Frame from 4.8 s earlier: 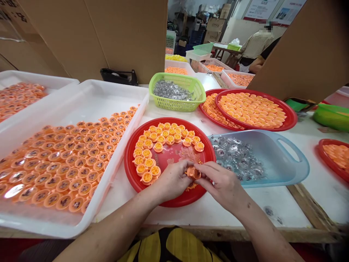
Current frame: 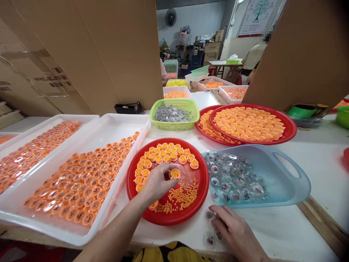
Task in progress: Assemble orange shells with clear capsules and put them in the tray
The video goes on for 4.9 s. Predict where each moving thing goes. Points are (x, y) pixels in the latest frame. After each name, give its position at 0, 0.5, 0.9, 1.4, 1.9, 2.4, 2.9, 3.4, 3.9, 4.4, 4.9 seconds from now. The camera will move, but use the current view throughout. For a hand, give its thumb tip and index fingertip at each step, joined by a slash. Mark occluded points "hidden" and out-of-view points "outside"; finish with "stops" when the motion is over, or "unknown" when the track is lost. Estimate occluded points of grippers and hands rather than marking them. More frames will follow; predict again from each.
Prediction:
orange shell: (175, 174) (180, 181) (184, 181) (181, 177) (186, 183) (188, 187) (187, 188) (189, 189) (189, 189) (190, 191) (191, 194)
clear capsule: hidden (216, 197) (193, 178) (196, 173) (187, 183) (189, 186) (189, 187) (191, 188) (191, 189) (192, 190) (193, 193)
left hand: (176, 179)/(178, 172) (183, 187)/(183, 179) (185, 188)/(188, 179) (184, 184)/(184, 176) (189, 192)/(193, 184) (190, 196)/(192, 186) (190, 196)/(192, 186) (192, 197)/(193, 190) (191, 197)/(192, 188) (191, 200)/(190, 187) (193, 202)/(192, 193)
right hand: (217, 218)/(210, 212) (219, 199)/(218, 200) (196, 180)/(192, 179) (202, 176)/(198, 175) (193, 186)/(183, 180) (193, 192)/(184, 181) (193, 191)/(187, 184) (193, 193)/(191, 190) (193, 194)/(188, 186) (197, 193)/(189, 190) (196, 197)/(191, 192)

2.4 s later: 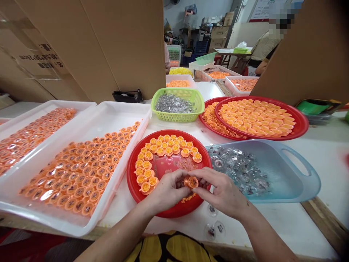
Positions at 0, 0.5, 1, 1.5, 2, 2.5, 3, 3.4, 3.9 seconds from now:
orange shell: (192, 182) (191, 183) (193, 184) (193, 184) (193, 186) (194, 188) (195, 191) stops
clear capsule: (193, 181) (193, 182) (195, 182) (195, 183) (195, 185) (196, 188) (196, 190) stops
left hand: (194, 191)/(196, 180) (194, 190)/(195, 181) (196, 192)/(197, 185) (194, 191)/(195, 182) (195, 194)/(193, 181) (197, 197)/(196, 187) (195, 199)/(196, 190) (197, 198)/(197, 190) (196, 198)/(195, 195)
right hand: (198, 187)/(188, 176) (197, 185)/(190, 179) (197, 188)/(195, 185) (196, 189)/(191, 180) (202, 188)/(193, 184) (200, 192)/(195, 187) (199, 197)/(193, 189) (201, 195)/(196, 187) (201, 194)/(195, 193)

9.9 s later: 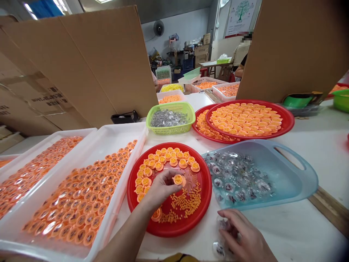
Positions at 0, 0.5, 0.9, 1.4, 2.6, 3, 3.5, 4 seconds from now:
orange shell: (179, 180) (188, 189) (186, 188) (182, 185) (184, 186) stops
clear capsule: (222, 222) (191, 187) (187, 187) (190, 188) (184, 186) stops
left hand: (184, 187)/(181, 177) (191, 196)/(191, 186) (190, 196)/(189, 185) (188, 193)/(186, 178) (186, 186)/(189, 181) (187, 187)/(189, 179) (187, 189)/(190, 182) (190, 192)/(187, 183)
right hand: (226, 226)/(219, 214) (196, 193)/(186, 183) (191, 192)/(187, 187) (195, 190)/(192, 182) (190, 190)/(184, 183) (190, 189)/(184, 184) (190, 190)/(183, 187) (192, 190)/(187, 185)

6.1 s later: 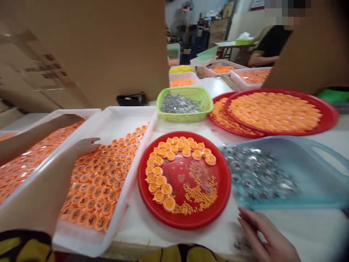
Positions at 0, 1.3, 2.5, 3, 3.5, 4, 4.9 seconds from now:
orange shell: (169, 204) (190, 195) (203, 183) (208, 188) stops
clear capsule: hidden hidden (215, 185) (210, 187) stops
left hand: (101, 145)/(101, 141) (187, 200)/(189, 196) (210, 193)/(207, 180) (209, 185)/(208, 179) (207, 187)/(205, 182) (208, 190)/(206, 181) (209, 192)/(204, 182)
right hand: (245, 226)/(240, 214) (214, 192)/(212, 192) (218, 191)/(215, 181) (214, 191)/(205, 182) (208, 190)/(202, 181) (213, 192)/(208, 185) (211, 192)/(205, 181)

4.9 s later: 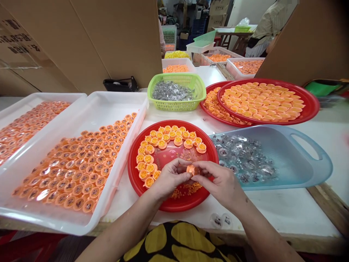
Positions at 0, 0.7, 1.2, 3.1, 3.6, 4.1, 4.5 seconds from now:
orange shell: hidden hidden hidden hidden (163, 145) (175, 156) (178, 160)
left hand: (195, 175)/(191, 166) (193, 173)/(190, 165) (196, 176)/(193, 165) (99, 121)/(97, 120) (163, 149)/(161, 144) (174, 160)/(176, 157) (182, 165)/(181, 159)

